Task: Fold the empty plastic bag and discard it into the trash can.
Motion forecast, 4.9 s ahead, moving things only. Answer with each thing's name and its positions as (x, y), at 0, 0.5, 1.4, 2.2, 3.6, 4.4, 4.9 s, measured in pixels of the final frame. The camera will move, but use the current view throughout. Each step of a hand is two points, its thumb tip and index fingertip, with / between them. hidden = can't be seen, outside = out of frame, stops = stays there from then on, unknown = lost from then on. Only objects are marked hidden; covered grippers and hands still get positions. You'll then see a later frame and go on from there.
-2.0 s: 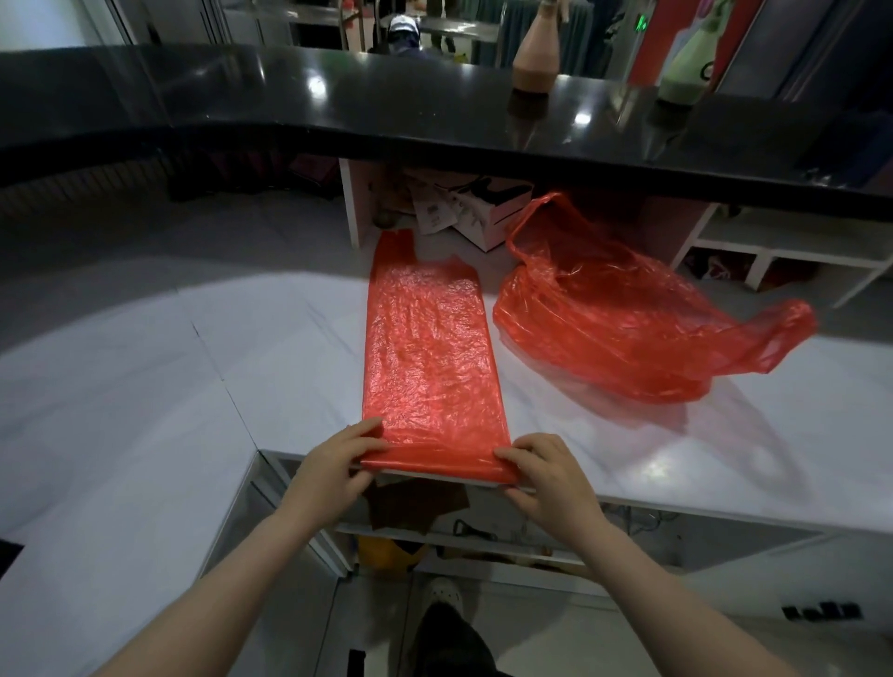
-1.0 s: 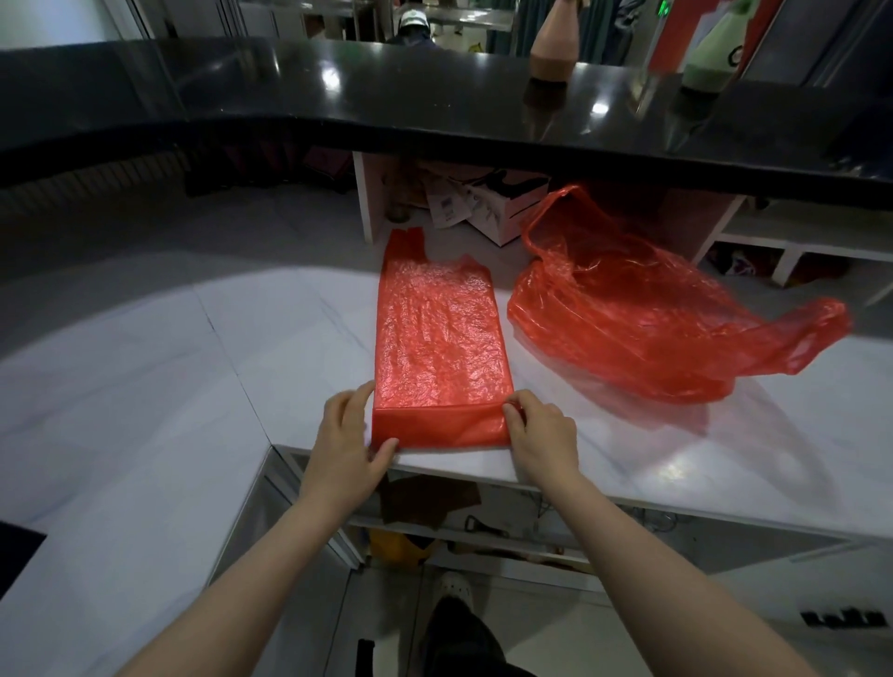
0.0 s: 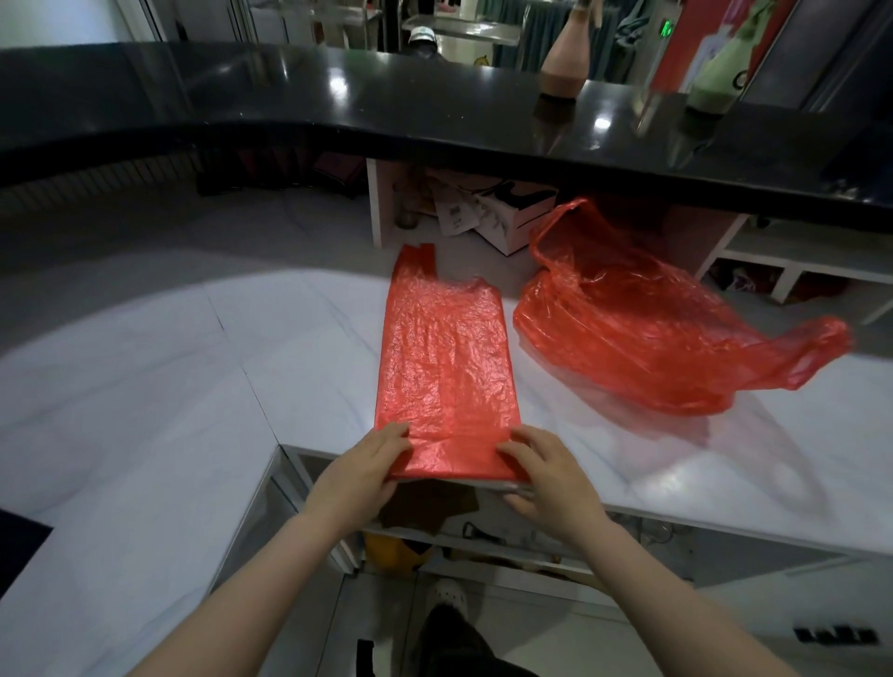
flattened red plastic bag: (446, 374) (452, 370) (436, 370) (445, 382) (440, 393) (434, 405) (436, 409)
left hand: (399, 474)/(413, 433) (393, 425)/(387, 409) (425, 469)/(421, 415) (390, 436)/(380, 405) (388, 433)/(378, 408) (402, 480)/(421, 429) (391, 433)/(381, 411)
right hand: (502, 498)/(500, 440) (515, 437)/(525, 425) (479, 461)/(486, 412) (511, 434)/(514, 423) (513, 434)/(519, 416) (486, 492)/(481, 440) (505, 426)/(513, 416)

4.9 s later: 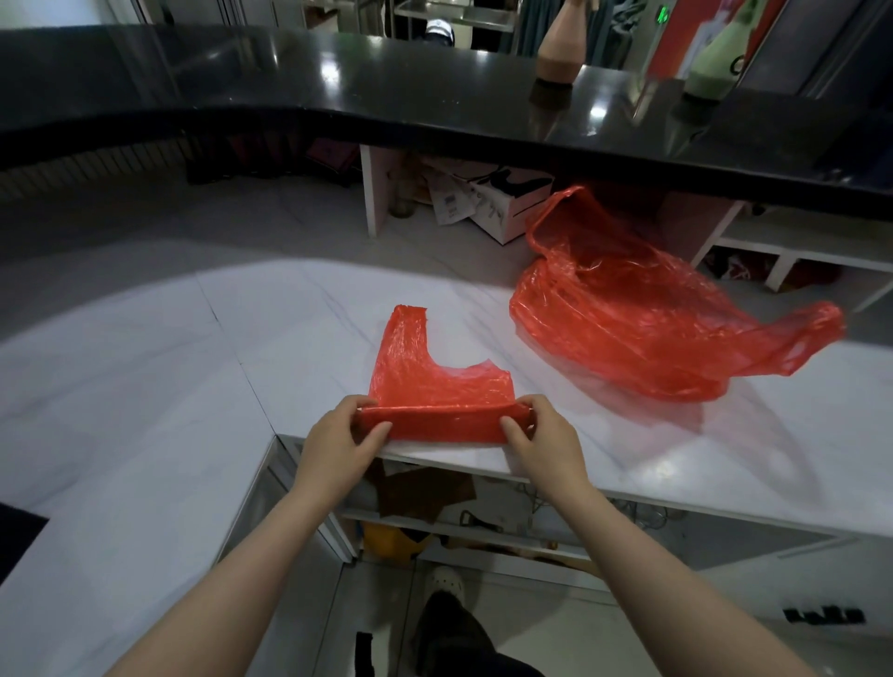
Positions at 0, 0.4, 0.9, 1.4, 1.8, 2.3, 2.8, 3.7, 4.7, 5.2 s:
flattened red plastic bag: (433, 398) (435, 400) (434, 422) (431, 417) (431, 420) (433, 430) (440, 412) (395, 345) (364, 313) (364, 313)
left hand: (388, 422)/(378, 400) (390, 431)/(403, 395) (387, 458)/(394, 418) (389, 414)/(368, 376) (405, 448)/(402, 399) (383, 440)/(389, 415) (385, 405)/(380, 376) (369, 356)/(364, 327) (480, 354)/(493, 301) (521, 411)/(515, 348)
right hand: (501, 414)/(510, 404) (499, 415)/(506, 377) (504, 471)/(501, 444) (504, 410)/(518, 398) (482, 470)/(486, 414) (496, 432)/(496, 432) (494, 401)/(504, 393) (453, 359)/(444, 343) (643, 369)/(662, 306) (688, 329)/(686, 325)

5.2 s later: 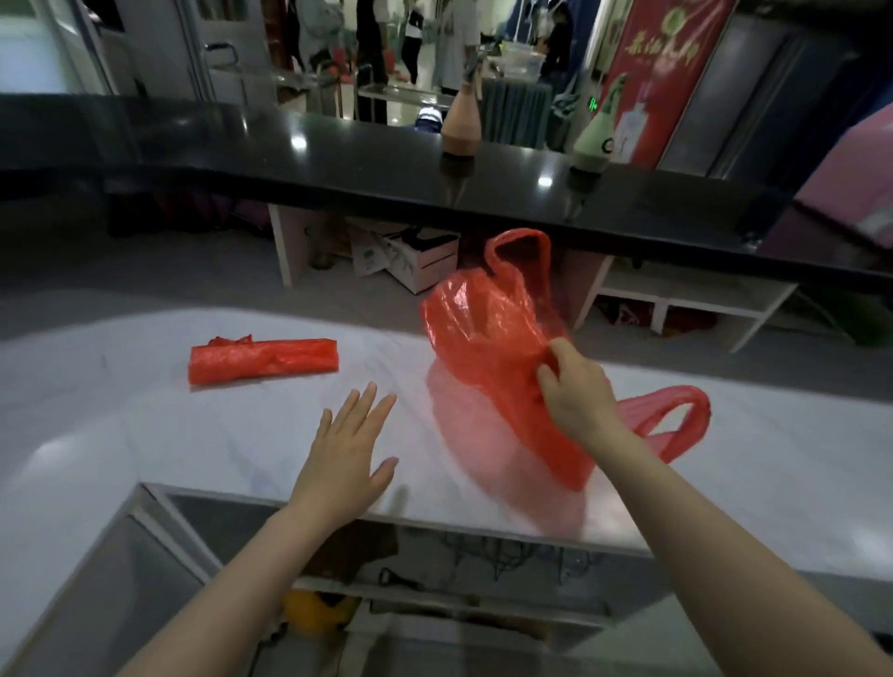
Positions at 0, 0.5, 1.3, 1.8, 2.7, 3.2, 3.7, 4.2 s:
crumpled red plastic bag: (523, 363) (577, 374) (570, 395) (587, 386) (518, 379) (517, 382) (525, 386) (524, 393)
left hand: (395, 448)/(389, 386) (597, 494)/(524, 413) (558, 506)/(537, 472) (569, 473)/(601, 432) (363, 457)/(363, 442) (365, 465)/(356, 458) (353, 465)/(356, 452) (349, 479)/(346, 471)
right hand: (542, 364)/(542, 361) (661, 323)/(648, 321) (666, 518)/(666, 448) (687, 493)/(648, 458) (747, 391)/(718, 412) (728, 415)/(725, 412) (755, 454)/(755, 444) (763, 459)/(759, 450)

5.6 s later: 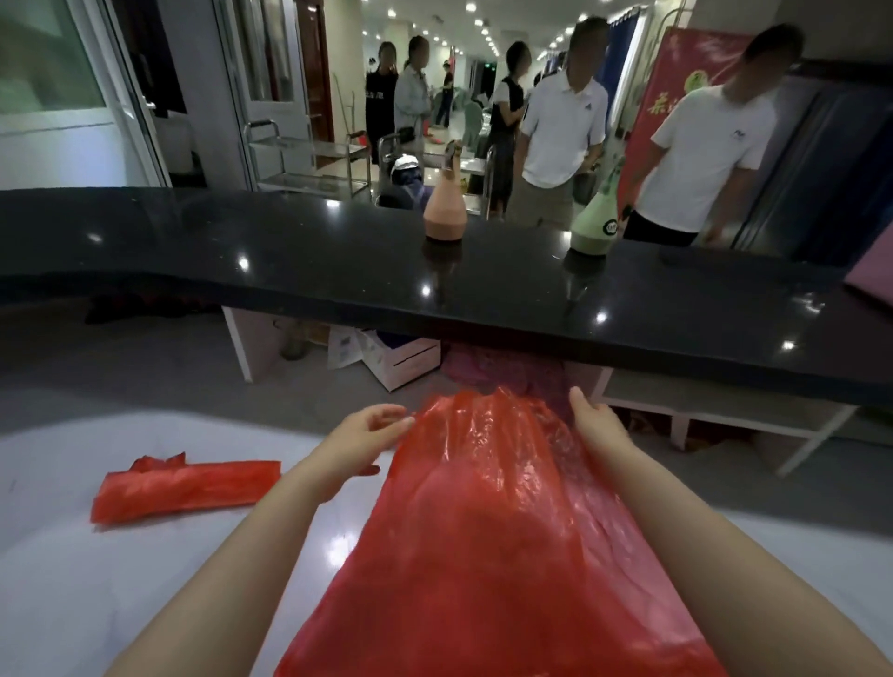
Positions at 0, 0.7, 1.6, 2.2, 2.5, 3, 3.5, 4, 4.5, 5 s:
crumpled red plastic bag: (495, 551) (403, 536) (415, 541) (451, 587) (463, 606) (455, 602) (441, 629) (498, 637) (535, 650) (556, 663)
left hand: (413, 416)/(411, 410) (302, 432)/(307, 431) (306, 414)/(312, 428) (318, 427)/(313, 439) (361, 459)/(357, 445) (381, 508)/(364, 454) (342, 548)/(334, 485) (383, 564)/(360, 499) (420, 645)/(398, 558) (380, 648)/(353, 579)
right hand: (571, 386)/(581, 405) (583, 437)/(581, 434) (651, 476)/(640, 469) (713, 512)/(712, 502) (665, 500)/(666, 477) (573, 511)/(583, 478) (479, 538)/(500, 484) (527, 545)/(549, 492) (565, 660)/(576, 581) (607, 652)/(612, 579)

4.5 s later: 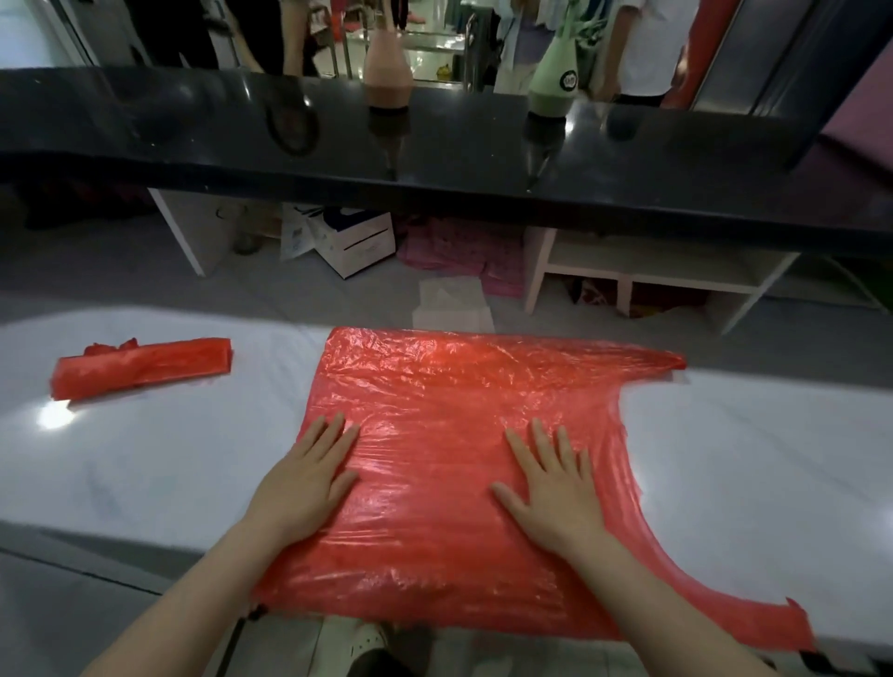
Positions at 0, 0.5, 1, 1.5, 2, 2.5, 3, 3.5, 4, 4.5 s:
crumpled red plastic bag: (467, 475) (486, 484) (503, 483) (508, 499) (504, 493) (514, 468) (484, 432) (441, 396) (441, 408) (446, 397)
left hand: (358, 471)/(347, 413) (329, 479)/(305, 431) (355, 546)/(333, 482) (367, 630)/(378, 531) (341, 597)/(357, 516) (292, 547)/(304, 540) (261, 430)/(276, 423) (250, 370)/(262, 373) (286, 404)/(288, 423) (286, 403)/(282, 353)
right hand: (493, 481)/(511, 424) (529, 472)/(543, 420) (475, 486)/(483, 432) (545, 591)/(546, 484) (668, 614)/(664, 552) (744, 544)/(731, 525) (648, 517)/(668, 498) (578, 422)/(585, 389) (565, 410)/(580, 428) (561, 391)/(579, 402)

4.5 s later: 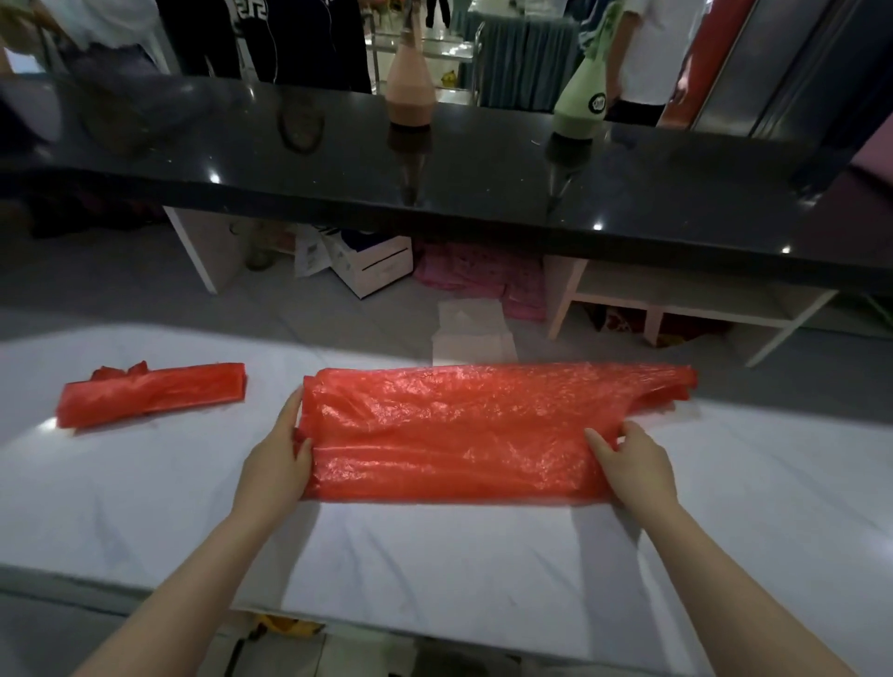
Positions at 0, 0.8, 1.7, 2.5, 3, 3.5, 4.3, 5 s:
crumpled red plastic bag: (472, 433) (480, 433) (489, 444) (530, 511) (540, 541) (573, 534) (579, 528) (583, 527)
left hand: (304, 437)/(301, 384) (415, 450)/(401, 382) (440, 475)/(439, 406) (418, 513)/(432, 484) (411, 592)/(443, 540) (425, 550)/(451, 554) (496, 530)/(457, 533) (491, 589)/(516, 531)
right hand: (590, 428)/(607, 439) (618, 444)/(639, 449) (613, 414)/(634, 390) (546, 570)/(564, 526) outside/(520, 632) outside/(568, 632) outside outside/(606, 627)

